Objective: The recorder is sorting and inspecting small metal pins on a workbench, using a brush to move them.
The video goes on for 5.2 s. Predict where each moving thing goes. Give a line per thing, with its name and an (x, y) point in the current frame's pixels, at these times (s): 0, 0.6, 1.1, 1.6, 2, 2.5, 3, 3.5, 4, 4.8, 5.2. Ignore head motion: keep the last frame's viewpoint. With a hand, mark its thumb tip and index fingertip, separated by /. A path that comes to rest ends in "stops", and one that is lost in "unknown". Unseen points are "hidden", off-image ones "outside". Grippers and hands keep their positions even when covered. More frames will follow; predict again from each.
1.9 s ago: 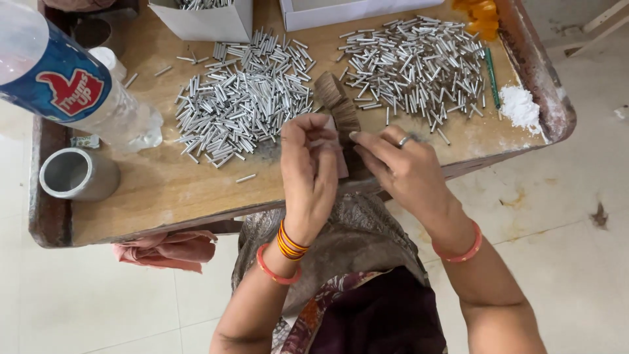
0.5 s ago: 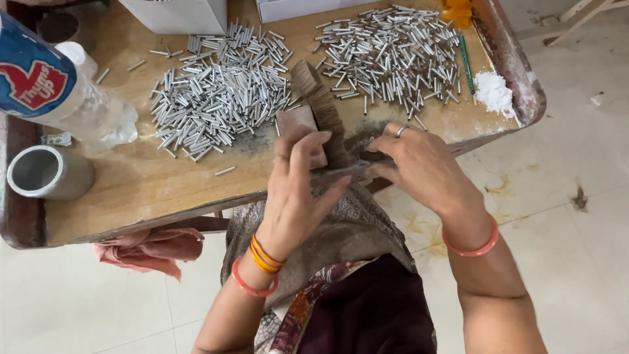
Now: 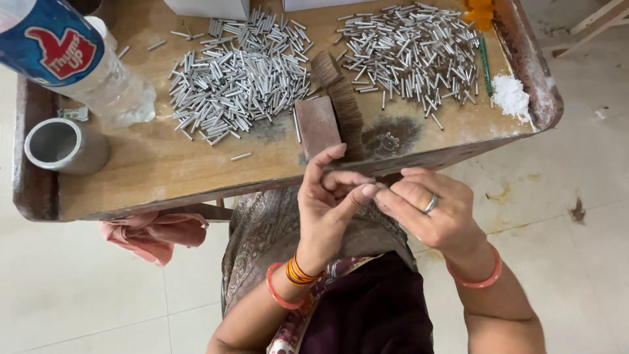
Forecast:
small silver metal tube: (241, 156) (241, 156) (325, 170) (352, 187) (346, 189) (342, 193) (343, 191) hidden hidden hidden hidden
left hand: (369, 191)/(343, 149) (333, 194)/(321, 175) (317, 180)/(316, 172) (347, 191)/(309, 162) (334, 188)/(301, 178) (335, 194)/(294, 174) (332, 192)/(305, 179) (364, 161)/(338, 118) (361, 137)/(362, 113) (368, 161)/(363, 107) (367, 190)/(360, 159)
right hand: (379, 193)/(383, 189) (369, 187)/(370, 185) (369, 175)/(370, 170) (365, 185)/(366, 181) (356, 195)/(357, 183) (351, 196)/(352, 188) (357, 188)/(351, 180) (417, 124)/(409, 79) (373, 131)/(374, 122) (407, 155)/(411, 138) (399, 171)/(403, 164)

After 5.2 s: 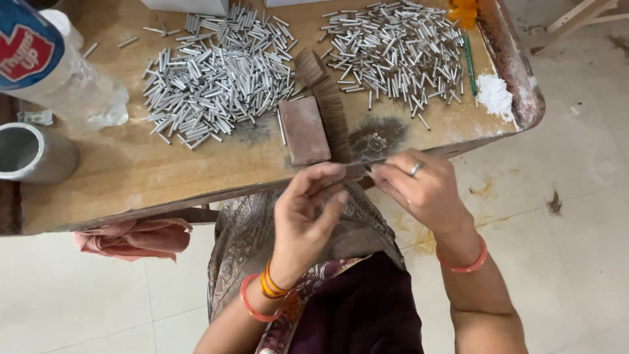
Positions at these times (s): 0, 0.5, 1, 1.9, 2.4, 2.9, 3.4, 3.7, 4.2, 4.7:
small silver metal tube: hidden hidden hidden (342, 197) (340, 198) (328, 200) (326, 201) (329, 203) (338, 200) (331, 200)
left hand: (344, 199)/(335, 168) (333, 200)/(314, 169) (213, 167)/(200, 161) (337, 203)/(316, 176) (329, 197)/(293, 184) (319, 199)/(280, 183) (317, 204)/(311, 187) (325, 206)/(336, 197) (338, 205)/(341, 203) (330, 198)/(330, 210)
right hand: (376, 179)/(379, 172) (335, 221)/(347, 203) (378, 157)/(379, 157) (359, 195)/(360, 191) (352, 198)/(357, 191) (331, 211)/(331, 192) (338, 214)/(339, 182) (350, 197)/(346, 186) (346, 198)/(347, 193) (346, 203)/(346, 193)

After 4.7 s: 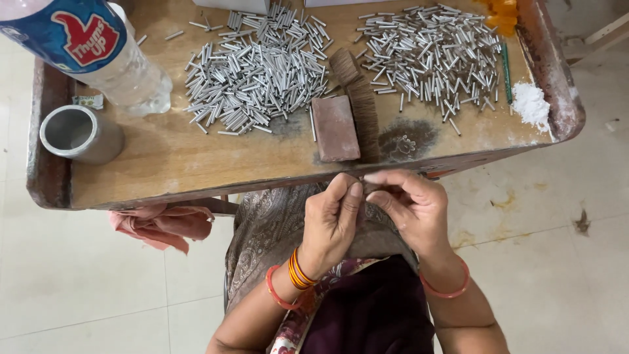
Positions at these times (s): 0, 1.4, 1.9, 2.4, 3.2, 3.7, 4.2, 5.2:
small silver metal tube: (360, 187) (347, 198) (350, 200) hidden hidden hidden hidden hidden
left hand: (359, 184)/(358, 197) (340, 197)/(315, 179) (345, 195)/(323, 180) (370, 157)/(364, 117) (375, 162)/(375, 144) (380, 167)/(377, 138) (375, 192)/(362, 161) (271, 138)/(268, 131)
right hand: (374, 191)/(375, 182) (360, 211)/(370, 175) (363, 198)/(364, 186) (423, 134)/(414, 98) (383, 164)/(384, 151) (412, 163)/(415, 151) (396, 183)/(401, 175) (411, 144)/(411, 143)

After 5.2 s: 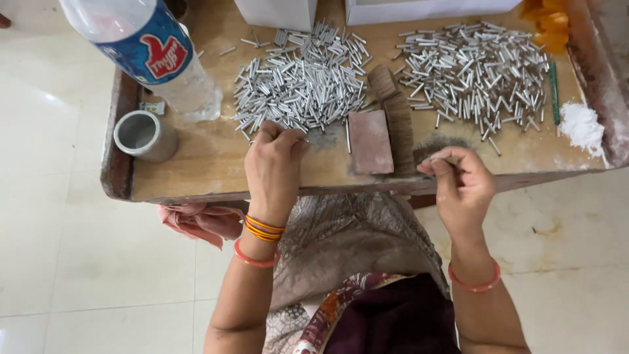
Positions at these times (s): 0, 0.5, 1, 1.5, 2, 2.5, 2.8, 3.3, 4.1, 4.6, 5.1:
small silver metal tube: (305, 141) (376, 183) (389, 202) (380, 199) (380, 202) (374, 210) (368, 203) hidden hidden hidden hidden
left hand: (305, 144)/(302, 137) (362, 186)/(366, 179) (383, 207)/(352, 172) (368, 198)/(338, 185) (370, 206)/(332, 183) (365, 210)/(331, 189) (361, 205)/(330, 182) (378, 182)/(347, 157) (402, 158)/(404, 133) (405, 158)/(402, 148) (403, 190)/(398, 152)
right hand: (439, 157)/(439, 156) (426, 191)/(428, 187) (403, 202)/(402, 198) (389, 210)/(396, 179) (385, 211)/(389, 202) (383, 213)/(381, 206) (366, 219)/(375, 189) (423, 164)/(441, 141) (410, 155)/(410, 144) (420, 160)/(427, 151) (434, 178)/(440, 163)

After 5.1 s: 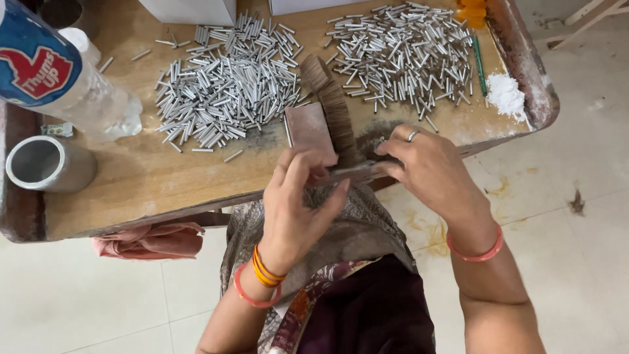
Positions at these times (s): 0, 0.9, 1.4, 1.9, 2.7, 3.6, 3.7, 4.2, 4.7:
small silver metal tube: (233, 155) (233, 155) (252, 159) (341, 200) (332, 203) (323, 207) (326, 209) hidden hidden
left hand: (346, 190)/(333, 154) (330, 208)/(319, 179) (245, 161)/(242, 157) (334, 206)/(301, 176) (321, 205)/(285, 194) (316, 210)/(275, 190) (316, 210)/(277, 186) (342, 181)/(306, 145) (327, 170)/(334, 149)
right hand: (378, 171)/(382, 155) (342, 213)/(343, 207) (383, 155)/(384, 153) (357, 198)/(358, 193) (338, 210)/(339, 199) (329, 217)/(344, 170) (322, 227)/(337, 186) (379, 152)/(392, 113) (358, 167)/(356, 151)

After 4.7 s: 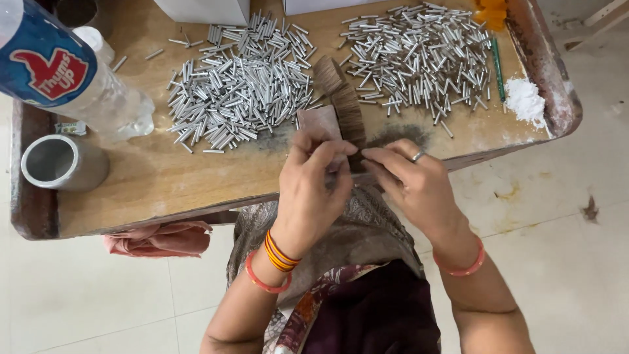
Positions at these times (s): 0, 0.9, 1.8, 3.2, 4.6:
small silver metal tube: (213, 151) (213, 151) (213, 151) (353, 216) (341, 215)
left hand: (339, 168)/(347, 146) (365, 175)/(357, 143) (362, 199)/(340, 168) (347, 216)/(328, 188) (334, 215)/(290, 194)
right hand: (372, 165)/(370, 148) (398, 165)/(400, 155) (362, 216)/(372, 199) (372, 210)/(372, 204) (349, 220)/(348, 212)

